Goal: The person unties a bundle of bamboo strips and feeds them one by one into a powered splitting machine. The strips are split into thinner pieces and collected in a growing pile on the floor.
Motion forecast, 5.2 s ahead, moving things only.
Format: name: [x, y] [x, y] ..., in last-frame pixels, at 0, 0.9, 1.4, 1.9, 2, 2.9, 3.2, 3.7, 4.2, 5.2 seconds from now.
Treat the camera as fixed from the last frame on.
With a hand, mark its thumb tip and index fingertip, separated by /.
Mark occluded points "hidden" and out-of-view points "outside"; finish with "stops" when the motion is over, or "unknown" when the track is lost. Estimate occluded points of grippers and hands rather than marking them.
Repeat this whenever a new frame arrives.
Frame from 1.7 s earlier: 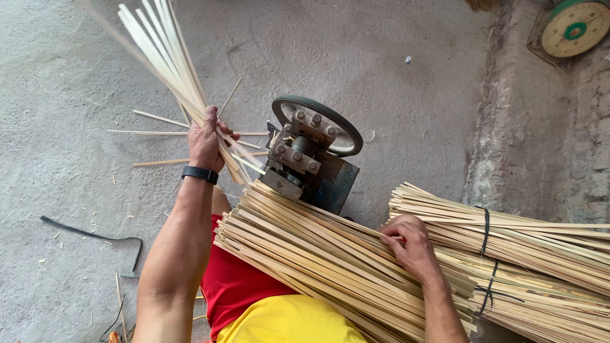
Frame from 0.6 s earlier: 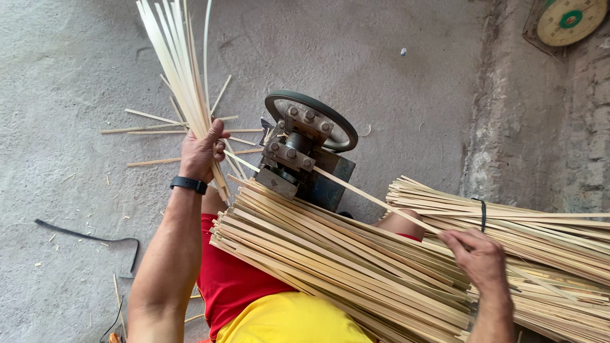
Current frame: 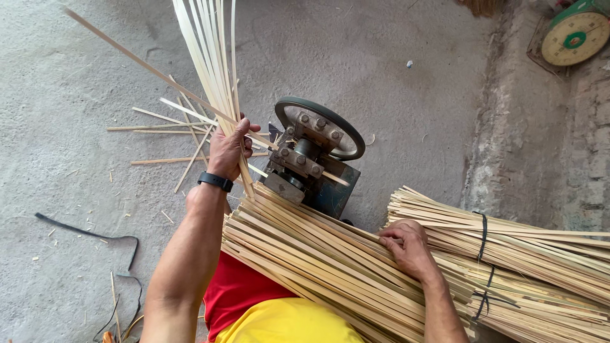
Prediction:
bunch of split bamboo strips: [219, 86] [200, 89] [219, 90] [215, 87] [207, 87] [217, 90] [212, 87] [170, 90] [216, 93] [165, 90]
bamboo strip: hidden [441, 244] [351, 192] [169, 77] [155, 76] hidden hidden hidden hidden hidden
bamboo strip: hidden hidden hidden hidden [389, 243] [248, 132] [174, 79] hidden hidden hidden
bamboo strip: hidden hidden hidden hidden hidden hidden hidden [437, 244] [344, 186] hidden
left hand: [244, 119]/[243, 118] [226, 116]/[228, 119] [248, 122]/[245, 118] [237, 115]/[240, 113] [228, 114]/[233, 111] [244, 121]/[243, 116] [238, 117]/[238, 112] [201, 112]/[204, 109] [247, 124]/[242, 120] [205, 114]/[202, 114]
right hand: [382, 239]/[382, 234] [427, 241]/[425, 234] [367, 228]/[368, 220] [379, 246]/[380, 243] [403, 251]/[402, 246] [352, 250]/[354, 244] [359, 252]/[361, 247] [430, 247]/[429, 240] [372, 229]/[377, 216] [394, 248]/[396, 244]

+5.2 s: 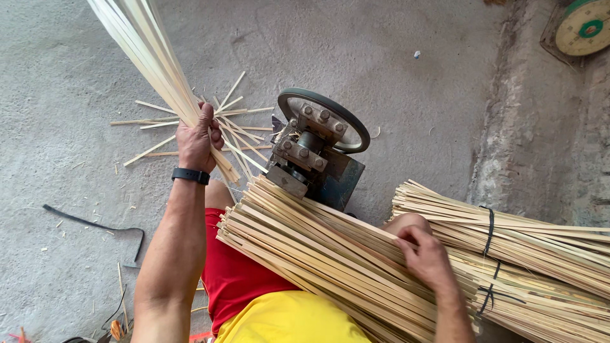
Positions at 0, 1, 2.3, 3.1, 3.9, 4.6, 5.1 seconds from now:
bunch of split bamboo strips: [167, 81] [224, 81] [166, 80] [210, 76] [213, 83] [194, 79] [177, 84]
bamboo strip: [386, 233] [237, 113] hidden hidden hidden hidden hidden
bamboo strip: hidden hidden [423, 223] [162, 66] hidden hidden hidden
bamboo strip: hidden hidden hidden hidden [376, 196] [144, 63] hidden
left hand: [207, 106]/[205, 106] [252, 115]/[250, 110] [207, 105]/[206, 110] [239, 109]/[239, 106] [246, 116]/[241, 112] [223, 104]/[225, 102] [212, 110]/[211, 110]
right hand: [398, 242]/[400, 238] [376, 230]/[378, 224] [432, 229]/[435, 229] [392, 233]/[392, 231] [404, 220]/[408, 215] [374, 237]/[374, 232] [410, 244]/[411, 240]

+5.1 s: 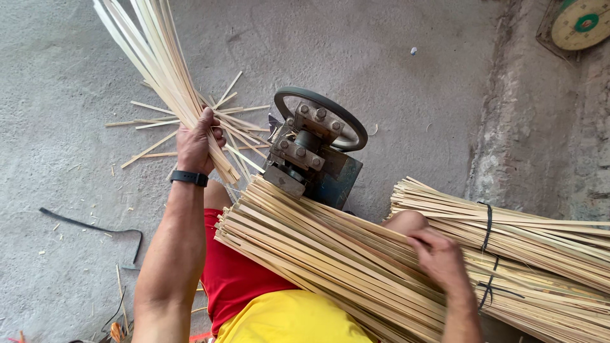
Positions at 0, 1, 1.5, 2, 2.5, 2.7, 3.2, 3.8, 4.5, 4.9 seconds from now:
bunch of split bamboo strips: [172, 84] [222, 81] [197, 77] [159, 82] [173, 92] [174, 93] [133, 202] [180, 112] [211, 133] [184, 117]
bamboo strip: [400, 235] [237, 114] [137, 65] hidden hidden hidden hidden hidden hidden hidden
bamboo strip: hidden hidden hidden [389, 237] [379, 223] [378, 228] hidden hidden hidden hidden
left hand: [207, 109]/[207, 110] [250, 114]/[249, 111] [223, 104]/[225, 107] [191, 104]/[191, 108] [199, 117]/[200, 116] [201, 119]/[203, 121] [154, 193]/[159, 204] [193, 100]/[193, 102] [245, 145]/[247, 148] [221, 133]/[215, 131]
right hand: [409, 242]/[410, 237] [383, 227]/[385, 220] [386, 238]/[385, 235] [388, 242]/[388, 238] [384, 231]/[388, 219] [384, 231]/[384, 227] [417, 246]/[421, 244] [415, 251]/[420, 249] [413, 249]/[420, 251] [421, 256]/[425, 254]

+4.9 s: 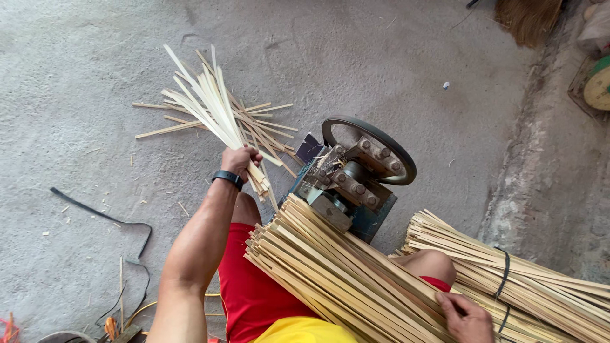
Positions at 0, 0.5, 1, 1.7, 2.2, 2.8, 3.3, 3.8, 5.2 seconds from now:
bunch of split bamboo strips: [224, 124] [218, 105] [267, 101] [223, 95] [250, 99] [266, 100] [230, 102] [261, 101] [259, 96]
bamboo strip: hidden [464, 278] [330, 177] hidden hidden hidden hidden hidden hidden
bamboo strip: hidden hidden hidden [403, 262] [417, 243] [227, 83] hidden hidden hidden
bamboo strip: hidden hidden hidden hidden hidden hidden [455, 269] [305, 151] hidden
left hand: [257, 144]/[252, 142] [256, 134]/[246, 131] [297, 137]/[293, 134] [257, 115]/[259, 115] [285, 139]/[278, 132] [292, 132]/[289, 127] [261, 120]/[263, 123] [291, 131]/[287, 128] [288, 128]/[281, 119]
right hand: [440, 298]/[443, 295] [486, 298]/[491, 299] [411, 259]/[415, 248] [406, 273]/[402, 268] [446, 266]/[445, 264] [404, 264]/[408, 259] [464, 278]/[467, 276] [402, 259]/[409, 250] [401, 264]/[404, 255]

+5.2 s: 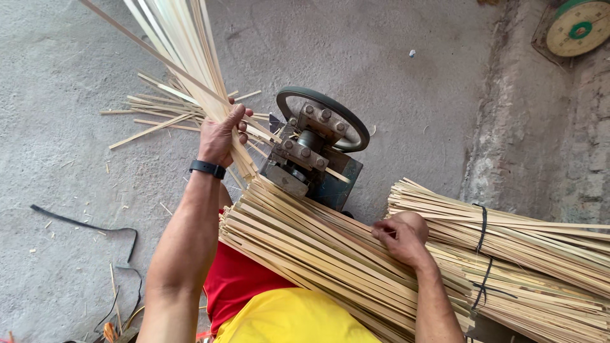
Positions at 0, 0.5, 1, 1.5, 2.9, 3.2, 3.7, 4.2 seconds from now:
bunch of split bamboo strips: [204, 78] [179, 82] [188, 84] [210, 87] [202, 82] [210, 83] [193, 84] [200, 85]
bamboo strip: hidden hidden [429, 234] [388, 206] hidden hidden hidden hidden
bamboo strip: hidden hidden hidden hidden [332, 172] [198, 87] [141, 68] hidden
left hand: [238, 106]/[233, 100] [211, 97]/[212, 95] [226, 115]/[219, 106] [249, 121]/[239, 111] [243, 111]/[235, 103] [245, 110]/[239, 101] [226, 107]/[224, 101] [234, 111]/[230, 107]
right hand: [375, 229]/[379, 220] [378, 243]/[381, 238] [446, 243]/[447, 240] [418, 223]/[419, 219] [378, 213]/[384, 208] [358, 231]/[360, 227] [379, 239]/[380, 236] [411, 222]/[412, 215]

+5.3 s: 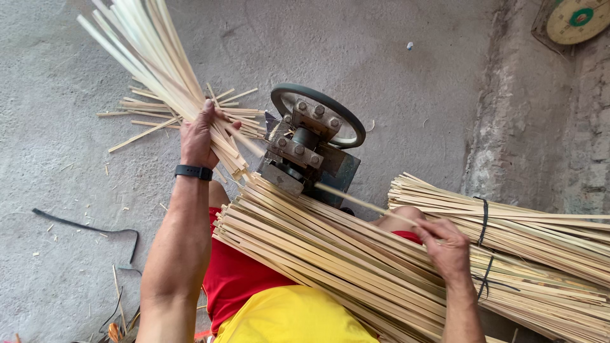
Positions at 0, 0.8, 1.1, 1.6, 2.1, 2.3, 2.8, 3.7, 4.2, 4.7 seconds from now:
bunch of split bamboo strips: [176, 84] [205, 88] [209, 87] [178, 83] [196, 89] [204, 86] [202, 82] [202, 90] [208, 82] [176, 88]
bamboo strip: [429, 229] [357, 184] [211, 99] hidden hidden hidden hidden hidden hidden hidden
bamboo strip: hidden hidden hidden [387, 233] [372, 192] [333, 172] [166, 69] hidden hidden hidden
bamboo strip: hidden hidden hidden hidden hidden hidden hidden [407, 206] [281, 142] [192, 100]
left hand: [209, 104]/[215, 109] [244, 115]/[240, 114] [243, 112]/[244, 112] [212, 100]/[216, 106] [237, 115]/[231, 113] [244, 116]/[238, 113] [236, 108]/[237, 109] [241, 119]/[232, 110] [246, 115]/[237, 106] [211, 107]/[212, 106]
right hand: [414, 230]/[414, 225] [373, 210]/[377, 202] [363, 228]/[364, 224] [394, 235]/[393, 233] [389, 205]/[392, 201] [375, 213]/[378, 207] [368, 234]/[373, 229] [423, 213]/[428, 213] [393, 208]/[396, 206] [377, 218]/[378, 215]

